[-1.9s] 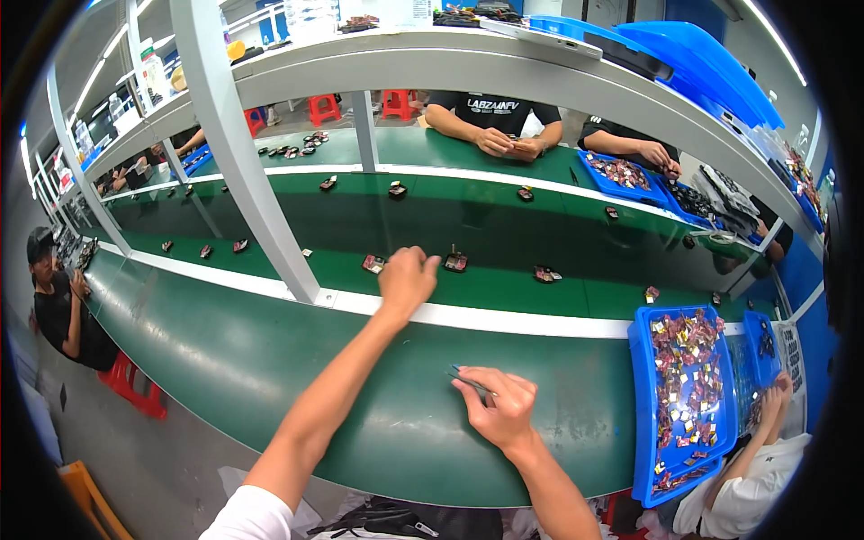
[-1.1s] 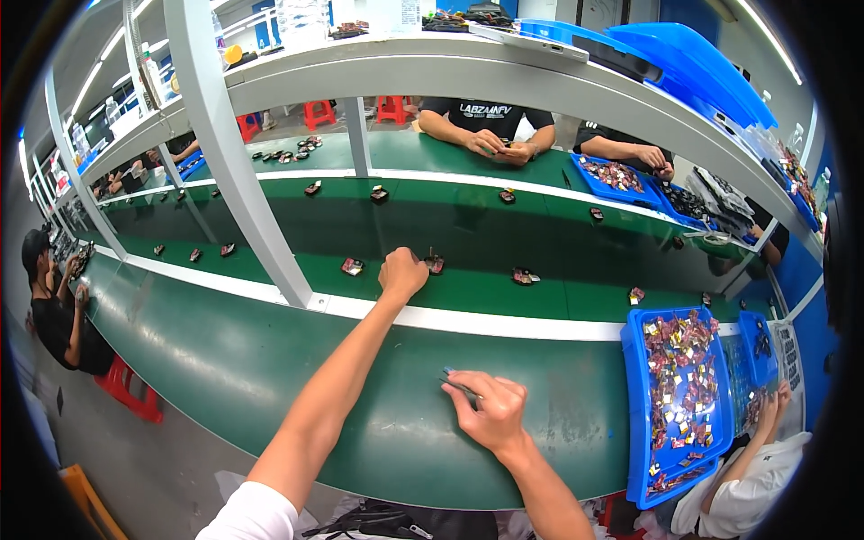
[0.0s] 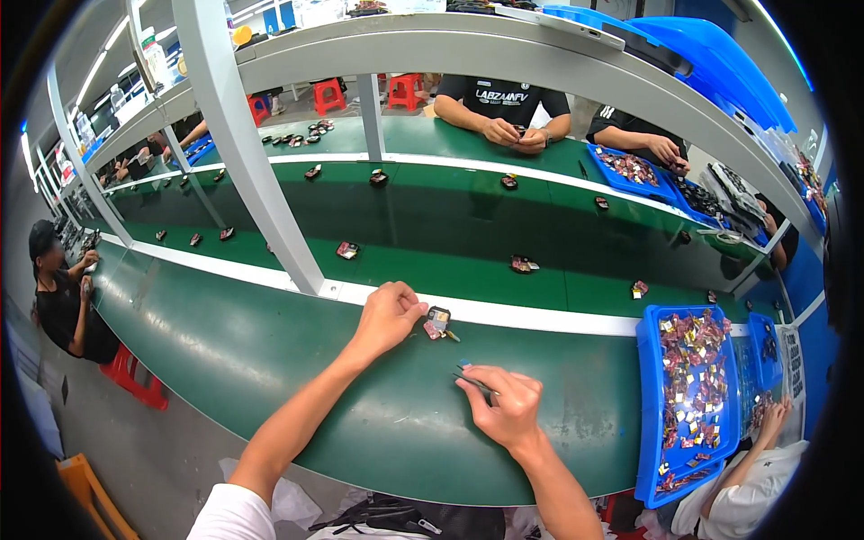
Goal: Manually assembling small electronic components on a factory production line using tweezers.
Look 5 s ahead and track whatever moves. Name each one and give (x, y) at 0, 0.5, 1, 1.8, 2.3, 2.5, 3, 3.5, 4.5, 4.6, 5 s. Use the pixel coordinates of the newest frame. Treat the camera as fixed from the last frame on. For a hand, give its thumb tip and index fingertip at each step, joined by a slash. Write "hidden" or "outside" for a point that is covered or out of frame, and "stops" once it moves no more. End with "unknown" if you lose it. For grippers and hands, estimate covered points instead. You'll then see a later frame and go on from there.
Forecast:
black tweezers: (477, 385) (474, 384) (496, 372) (488, 371) (487, 373) (490, 373) (488, 381) (487, 384) (474, 387) (474, 388) (470, 396)
small black module with red circuit board: (437, 323) (445, 326) (441, 356) (436, 354) (432, 359) (432, 363) (434, 357) (427, 358) (415, 351) stops
left hand: (427, 306)/(418, 304) (441, 314)/(429, 318) (439, 349)/(438, 343) (440, 356)/(444, 343) (440, 356)/(444, 346) (438, 353)/(445, 357) (440, 354)/(454, 360) (440, 360)/(454, 362) (437, 360)/(446, 358) (438, 360)/(447, 359) (442, 368)/(447, 358)
right hand: (467, 380)/(471, 376) (464, 379)/(470, 375) (475, 376)/(483, 368) (469, 377)/(476, 370) (468, 378)/(475, 370) (469, 378)/(476, 371) (464, 381)/(472, 376) (463, 382)/(470, 379) (455, 387)/(462, 379) (455, 387)/(461, 381) (455, 389)/(455, 390)

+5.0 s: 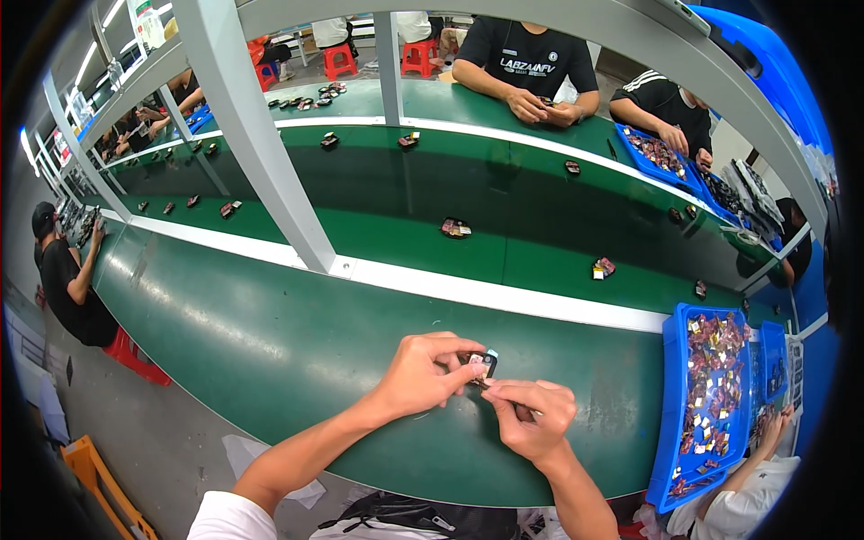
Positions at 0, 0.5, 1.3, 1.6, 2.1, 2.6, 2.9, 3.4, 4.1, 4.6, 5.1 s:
black tweezers: (510, 398) (514, 407) (517, 398) (525, 380) (531, 369) (520, 376) (528, 372) (522, 374) (530, 365) (533, 369) (530, 382)
small black module with red circuit board: (481, 367) (490, 370) (518, 387) (512, 346) (496, 277) stops
small black module with red circuit board: (455, 228) (455, 228) (455, 228) (455, 228) (427, 205) (411, 230) (489, 358) (492, 367) stops
left hand: (478, 365)/(482, 353) (478, 361)/(479, 349) (486, 355)/(478, 346) (487, 319)/(480, 314) (426, 203)/(417, 206) (398, 222)/(393, 220) (458, 322)/(458, 320) (473, 353)/(470, 347) (478, 357)/(478, 348) (476, 358)/(482, 342) (475, 357)/(485, 344)
right hand: (493, 390)/(495, 392) (495, 389)/(491, 392) (500, 381)/(499, 386) (511, 368)/(517, 372) (517, 363)/(525, 362) (506, 370)/(514, 370) (506, 374)/(514, 367) (502, 374)/(511, 368) (512, 369)/(518, 362) (511, 371)/(518, 365) (502, 378)/(512, 377)

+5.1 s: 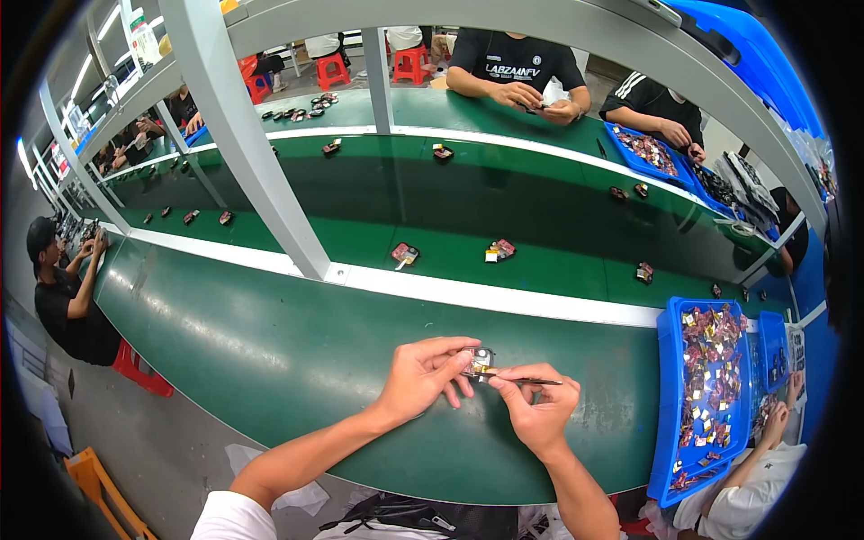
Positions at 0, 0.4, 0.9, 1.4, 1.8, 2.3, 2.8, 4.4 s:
black tweezers: (522, 379) (524, 374) (514, 385) (509, 395) (506, 393) (518, 364) (510, 369) (504, 378)
small black module with red circuit board: (479, 363) (477, 363) (473, 361) (472, 365) (477, 364) (512, 270) stops
small black module with red circuit board: (501, 250) (501, 250) (501, 250) (501, 250) (501, 250) (501, 250) (456, 251) (448, 372)
left hand: (467, 356)/(477, 343) (467, 357)/(476, 345) (463, 355)/(473, 344) (467, 362)/(474, 348) (472, 356)/(475, 345) (501, 245)/(488, 234) (435, 244)/(430, 250) (456, 363)/(457, 359)
right hand: (494, 376)/(504, 374) (496, 376)/(505, 372) (488, 381)/(497, 377) (484, 387)/(488, 388) (485, 384)/(486, 385) (504, 357)/(514, 353) (497, 364)/(505, 362) (484, 379)/(495, 374)

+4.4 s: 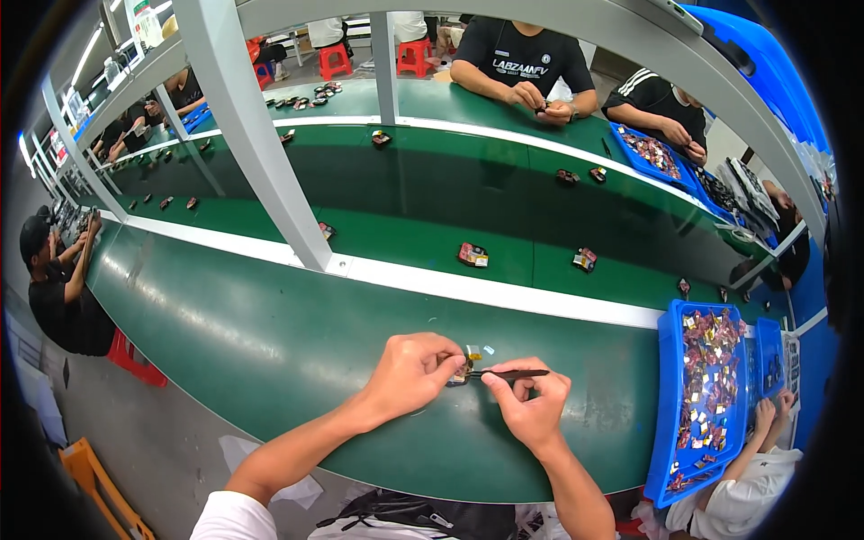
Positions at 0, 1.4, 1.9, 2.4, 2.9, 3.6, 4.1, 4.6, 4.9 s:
black tweezers: (509, 374) (518, 383) (516, 386) (511, 387) (495, 408) (511, 371) stops
small black module with red circuit board: (462, 369) (479, 356) (474, 354) (471, 354) (471, 363) (453, 252) (437, 244) stops
small black module with red circuit board: (585, 259) (585, 259) (585, 259) (585, 259) (585, 259) (585, 259) (585, 259) (510, 239) (492, 259)
left hand: (460, 358)/(461, 354) (463, 353)/(478, 343) (459, 354)/(475, 343) (461, 355)/(474, 344) (464, 365)/(470, 350) (445, 251)/(441, 245) (501, 230)/(506, 224) (497, 241)/(499, 233) (487, 246)/(491, 238)
right hand: (489, 375)/(499, 370) (495, 380)/(504, 378) (490, 379)/(500, 377) (485, 383)/(495, 379) (478, 391)/(476, 395) (496, 363)/(507, 360) (491, 366)/(499, 365) stops

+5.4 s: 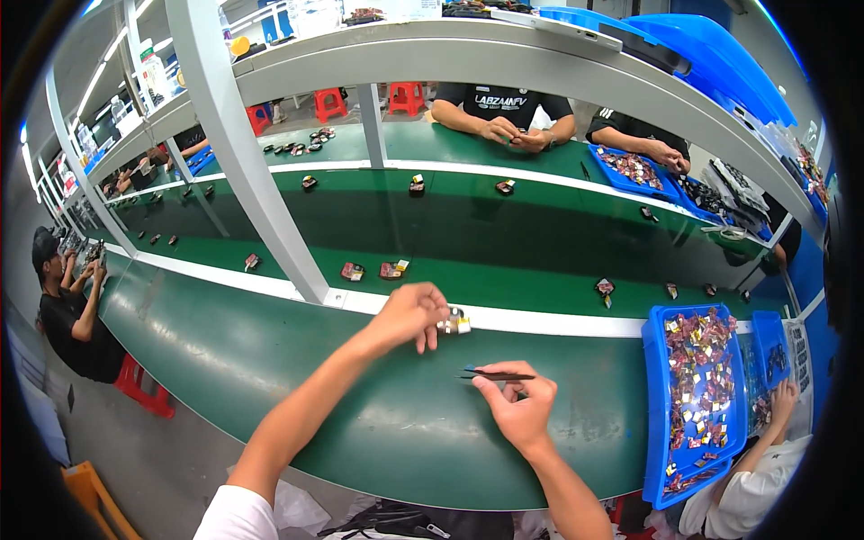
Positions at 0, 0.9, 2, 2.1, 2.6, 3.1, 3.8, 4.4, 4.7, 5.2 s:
black tweezers: (499, 377) (497, 375) (503, 377) (502, 381) (495, 387) (496, 385) (486, 399) (485, 404) (506, 374) (488, 379)
small black module with red circuit board: (454, 320) (436, 362) (447, 366) (447, 366) (447, 364) (447, 366) (448, 369) (455, 373) (442, 282) (401, 260)
left hand: (446, 312)/(444, 313) (448, 371)/(454, 358) (448, 370)/(459, 359) (448, 370)/(460, 360) (447, 372)/(458, 357) (447, 371)/(456, 358) (447, 372)/(456, 359) (453, 371)/(457, 363) (433, 280)/(434, 278) (483, 259)/(476, 257)
right hand: (481, 378)/(488, 373) (475, 381)/(484, 375) (481, 381)/(488, 375) (478, 382)/(485, 379) (473, 385)/(480, 381) (472, 385)/(481, 379) (465, 393)/(470, 393) (463, 392)/(467, 394) (487, 370)/(495, 366) (473, 375)/(480, 371)

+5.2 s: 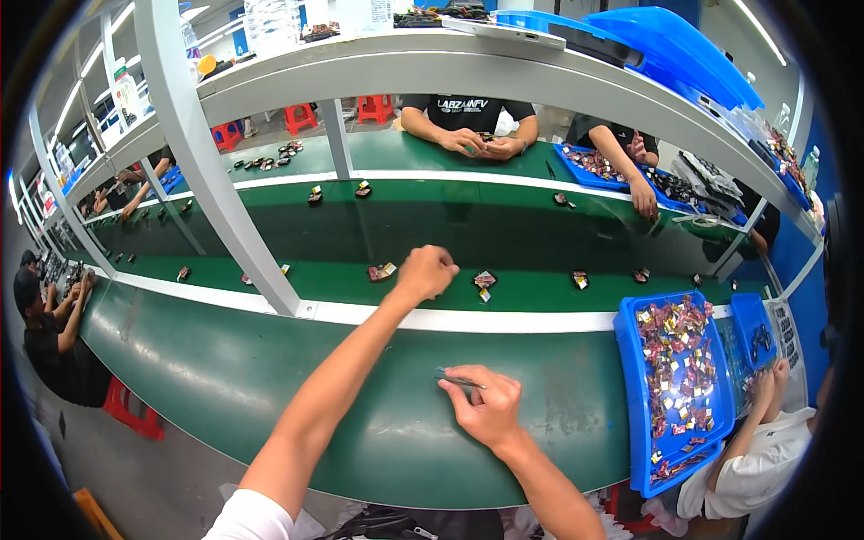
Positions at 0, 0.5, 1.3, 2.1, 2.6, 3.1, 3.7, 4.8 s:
small black module with red circuit board: (485, 281) (474, 284) (382, 358) (385, 373) (388, 373) (390, 369) stops
left hand: (451, 266)/(445, 264) (469, 282)/(460, 285) (404, 360)/(411, 347) (411, 372)/(408, 371) (413, 374)/(410, 373) (417, 380)/(415, 372) (415, 375)/(432, 367) (410, 368)/(424, 368)
right hand: (447, 380)/(453, 375) (447, 381)/(453, 376) (453, 384)/(463, 376) (445, 391)/(453, 385) (447, 390)/(454, 383) (452, 385)/(457, 378) (452, 386)/(459, 378) (445, 395)/(453, 394)

